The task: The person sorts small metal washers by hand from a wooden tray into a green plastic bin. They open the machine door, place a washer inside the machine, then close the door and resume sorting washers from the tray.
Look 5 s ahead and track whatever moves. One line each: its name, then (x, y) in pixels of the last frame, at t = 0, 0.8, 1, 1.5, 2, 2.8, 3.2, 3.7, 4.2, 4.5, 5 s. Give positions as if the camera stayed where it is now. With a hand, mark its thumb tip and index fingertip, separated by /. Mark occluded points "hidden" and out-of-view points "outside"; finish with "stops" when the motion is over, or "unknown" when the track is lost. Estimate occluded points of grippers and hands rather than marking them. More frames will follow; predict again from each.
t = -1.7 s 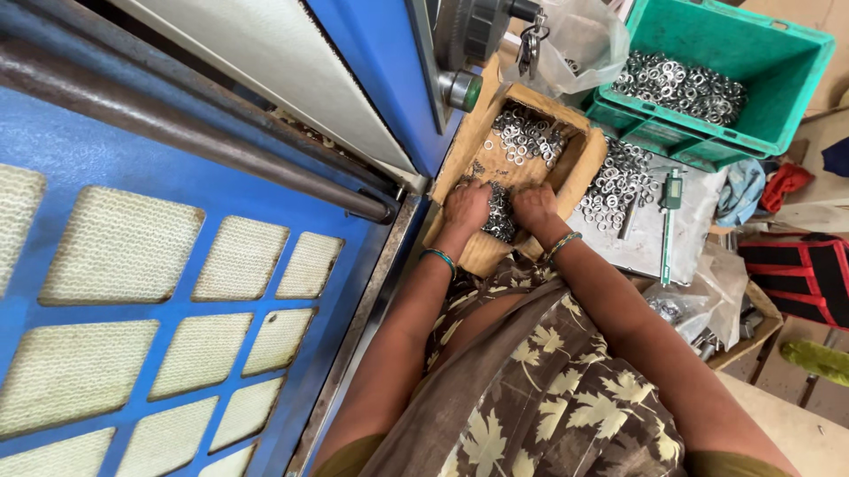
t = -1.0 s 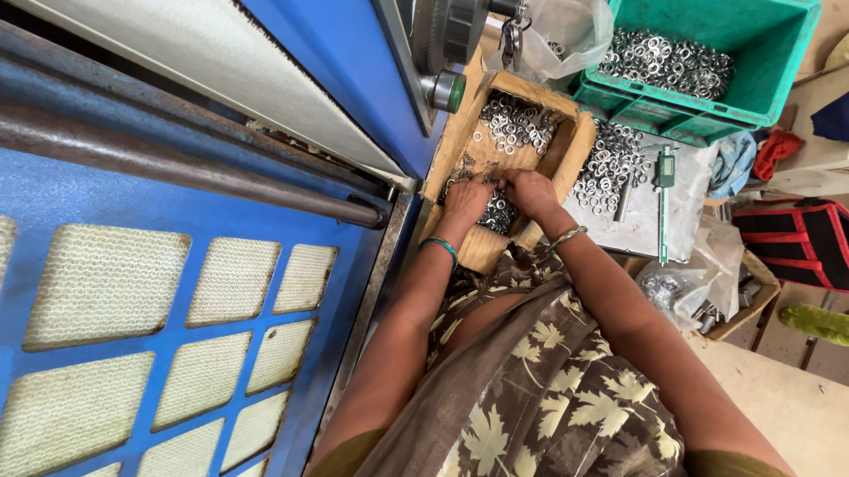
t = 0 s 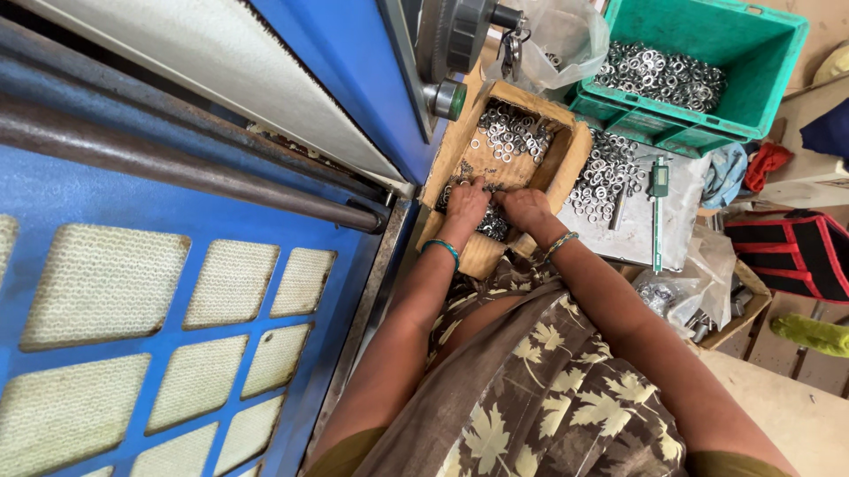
left hand: (481, 197)/(481, 199) (474, 193)/(475, 181) (472, 192)/(476, 186) (477, 189)/(477, 183) (483, 194)/(481, 186) (484, 188)/(484, 180) (483, 188)/(487, 184) stops
right hand: (505, 209)/(500, 202) (504, 195)/(496, 191) (503, 190)/(501, 183) (503, 194)/(498, 180) (502, 187)/(501, 180) stops

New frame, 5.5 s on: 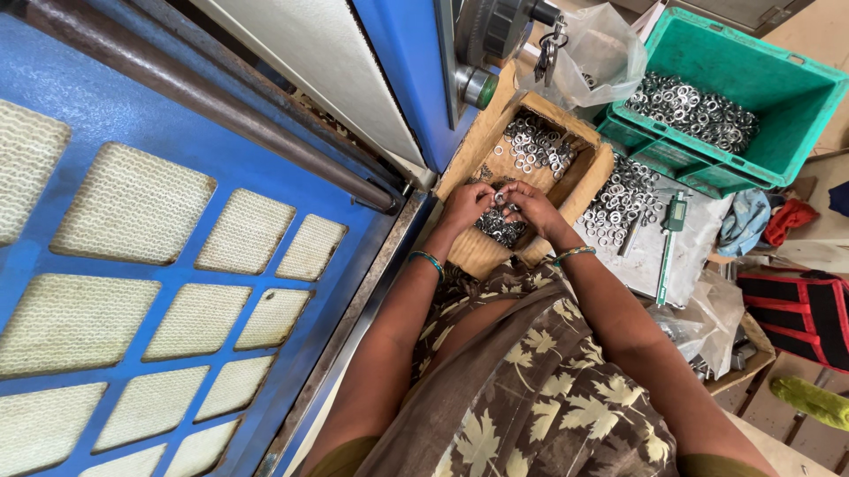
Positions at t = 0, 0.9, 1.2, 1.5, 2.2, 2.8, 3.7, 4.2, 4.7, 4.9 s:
handful of small metal washers: (501, 200) (501, 200) (501, 200) (502, 200) (503, 202) (509, 203) (525, 194) (535, 209) (541, 221) (539, 221)
right hand: (506, 195)/(502, 195) (500, 199)/(495, 193) (502, 197)/(495, 194) (504, 199)/(497, 194) (507, 199)/(495, 191) (511, 199)/(501, 189) (529, 192)/(524, 180) (537, 205)/(533, 191) (542, 212)/(535, 203) (542, 212)/(536, 203)

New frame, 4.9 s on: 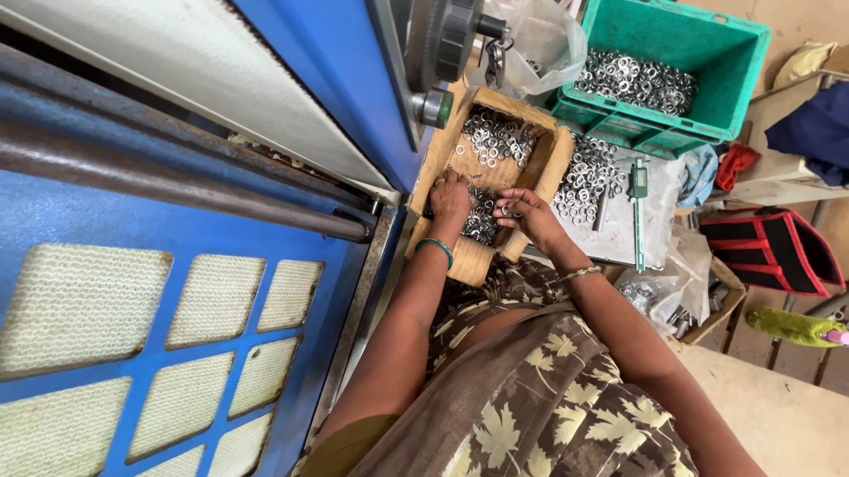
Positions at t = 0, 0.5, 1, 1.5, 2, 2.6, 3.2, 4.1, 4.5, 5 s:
left hand: (467, 196)/(462, 181) (466, 198)/(464, 181) (464, 191)/(467, 183) (474, 192)/(475, 192) (478, 207)/(477, 199) (480, 188)/(481, 184) (488, 193)/(489, 198) (487, 193)/(490, 190) (490, 198)/(493, 196) (487, 191)/(490, 191)

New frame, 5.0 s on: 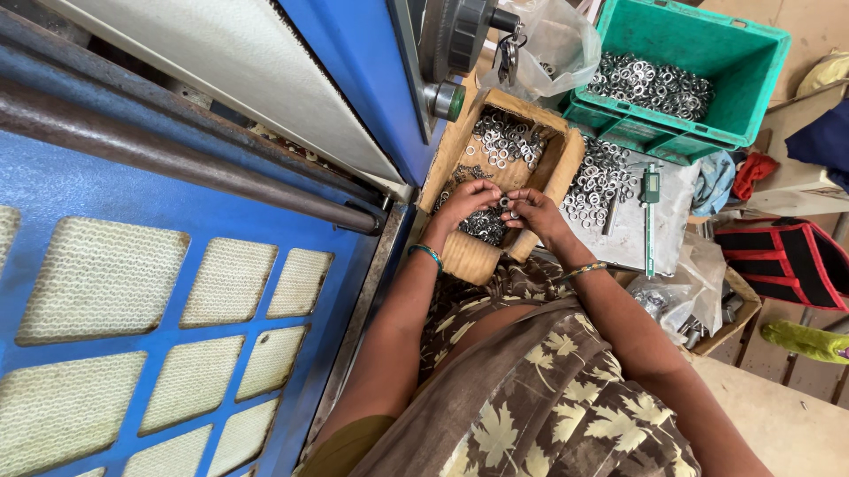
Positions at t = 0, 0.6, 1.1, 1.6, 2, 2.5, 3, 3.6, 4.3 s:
handful of small metal washers: (507, 205) (525, 209) (531, 209) stops
left hand: (498, 194)/(501, 194) (497, 190)/(497, 192) (498, 211)/(500, 205) (488, 199)/(491, 198) (492, 203)/(490, 198) (490, 194)/(499, 194) (501, 208)/(500, 200) (497, 209)/(501, 200) (502, 196)/(498, 193)
right hand: (515, 203)/(509, 197) (528, 198)/(518, 191) (539, 191)/(527, 192) stops

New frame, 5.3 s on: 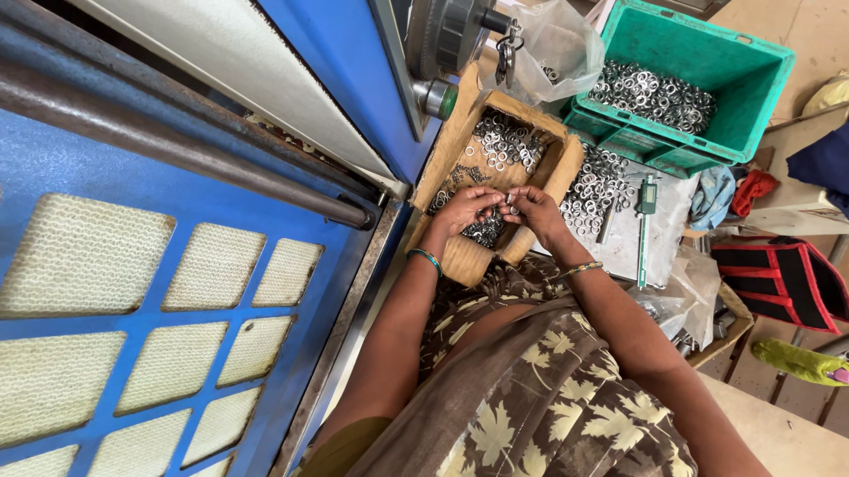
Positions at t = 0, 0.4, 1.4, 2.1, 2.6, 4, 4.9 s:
handful of small metal washers: (511, 203) (510, 203) (512, 212) (523, 224) (533, 222) hidden hidden
heap of small metal washers: (478, 227) (478, 227) (478, 227) (478, 214) (481, 214) (463, 208) (487, 223)
left hand: (498, 197)/(502, 199) (496, 191)/(501, 194) (482, 164)/(492, 164) (465, 180)/(467, 174) (483, 186)/(489, 182) (501, 212)/(505, 198) (473, 195)/(471, 196)
right hand: (514, 196)/(510, 193) (519, 194)/(513, 193) (512, 190)/(503, 199) (525, 206)/(516, 211) (538, 202)/(526, 210) (658, 165)/(624, 164) (616, 172)/(607, 175)

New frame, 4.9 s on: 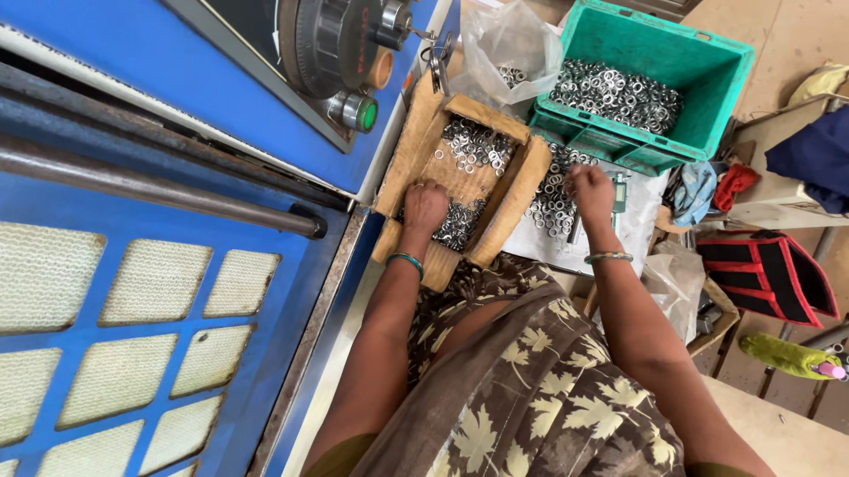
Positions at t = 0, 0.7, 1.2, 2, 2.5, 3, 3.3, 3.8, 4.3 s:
left hand: (438, 195)/(437, 196) (441, 196)/(441, 193) (432, 206)/(440, 189) (436, 194)/(428, 199) (434, 209)/(440, 211) (445, 229)/(446, 229) (441, 227)/(443, 228) (448, 214)/(448, 206) (434, 202)/(442, 201)
right hand: (577, 167)/(570, 170) (548, 210)/(558, 202) (550, 201)/(558, 201) (467, 197)/(469, 191) (480, 190)/(480, 190) stops

